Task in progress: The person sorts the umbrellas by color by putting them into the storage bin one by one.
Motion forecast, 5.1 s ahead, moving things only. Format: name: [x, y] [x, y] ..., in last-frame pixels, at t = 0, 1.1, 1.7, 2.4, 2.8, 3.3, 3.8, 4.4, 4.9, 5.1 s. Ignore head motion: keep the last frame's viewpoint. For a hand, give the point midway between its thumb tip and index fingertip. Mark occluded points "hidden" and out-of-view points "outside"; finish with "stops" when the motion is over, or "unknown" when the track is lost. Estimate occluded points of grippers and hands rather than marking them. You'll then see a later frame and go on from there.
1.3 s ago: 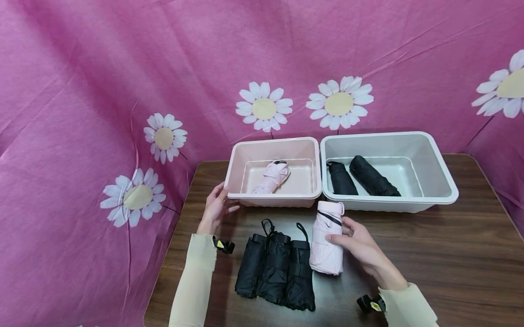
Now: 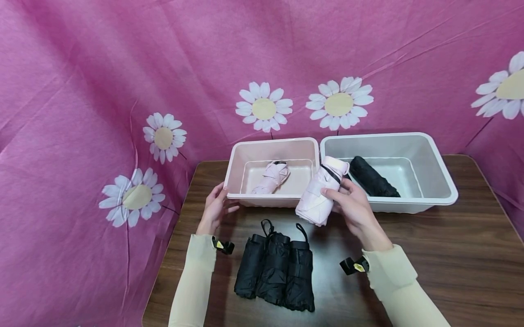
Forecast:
pink folded umbrella: [322, 192] [313, 178] [310, 176] [309, 172] [300, 168] [292, 176] stops
right hand: [332, 185] [323, 172] [321, 170] [319, 167] [322, 167] [326, 170] [335, 172] [352, 178] [340, 206] [331, 224]

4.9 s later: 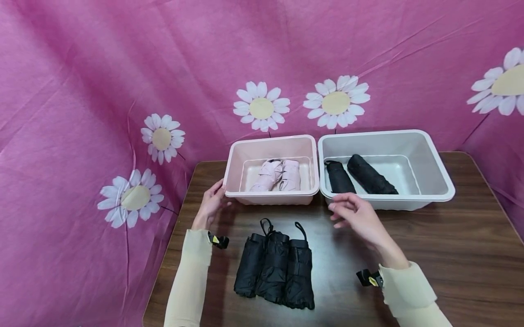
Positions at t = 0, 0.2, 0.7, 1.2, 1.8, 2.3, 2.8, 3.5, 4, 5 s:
black folded umbrella: [299, 274] [299, 274] [299, 274] [299, 274] [299, 274] [300, 274] [303, 269] [314, 247] [337, 229] [405, 185]
right hand: [338, 204] [329, 222] [312, 261] [308, 265] [308, 265] [310, 266] [312, 260] [325, 238] [353, 219] [423, 185]

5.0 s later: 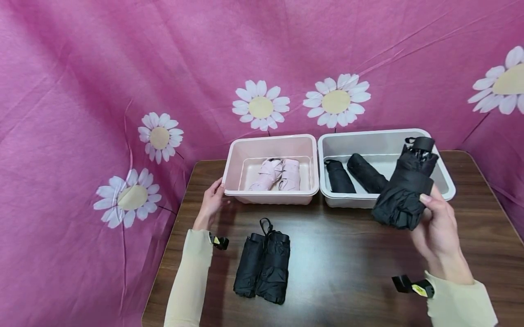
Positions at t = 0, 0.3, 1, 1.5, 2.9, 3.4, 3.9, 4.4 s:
black folded umbrella: [408, 185] [430, 176] [439, 165] [443, 160] [416, 158] [396, 174] stops
right hand: [425, 184] [450, 174] unknown

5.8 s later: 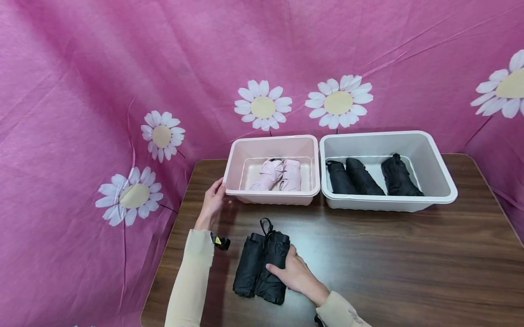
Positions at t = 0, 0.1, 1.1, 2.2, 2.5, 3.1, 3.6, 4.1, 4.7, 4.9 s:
black folded umbrella: [273, 267] [274, 267] [289, 264] [309, 264] [310, 264] [314, 261] [317, 256] [317, 252] [319, 245] [321, 239]
right hand: [285, 257] [285, 256] [297, 258] [313, 259] [314, 259] [318, 256] [322, 249] [324, 244] [327, 237] [331, 234]

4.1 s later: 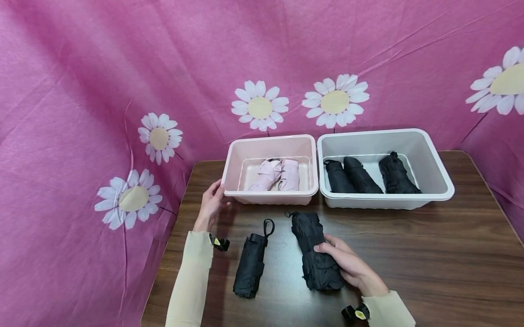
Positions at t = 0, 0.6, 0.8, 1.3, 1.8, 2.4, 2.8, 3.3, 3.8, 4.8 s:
black folded umbrella: [316, 252] [317, 244] [318, 238] [326, 226] [340, 207] [371, 194] [396, 181] [425, 166] [425, 160] [411, 153]
right hand: [323, 243] [325, 236] [329, 233] [341, 226] [356, 208] [382, 198] [406, 186] [436, 174] [440, 169] [432, 154]

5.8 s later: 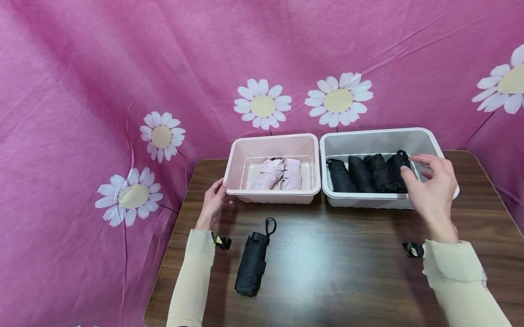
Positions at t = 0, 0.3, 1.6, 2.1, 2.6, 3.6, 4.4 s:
black folded umbrella: [252, 264] [252, 264] [252, 264] [252, 264] [251, 265] [266, 266] [289, 258]
right hand: [418, 162] [395, 166] [274, 251] [258, 273] [249, 277] [262, 272] [295, 258]

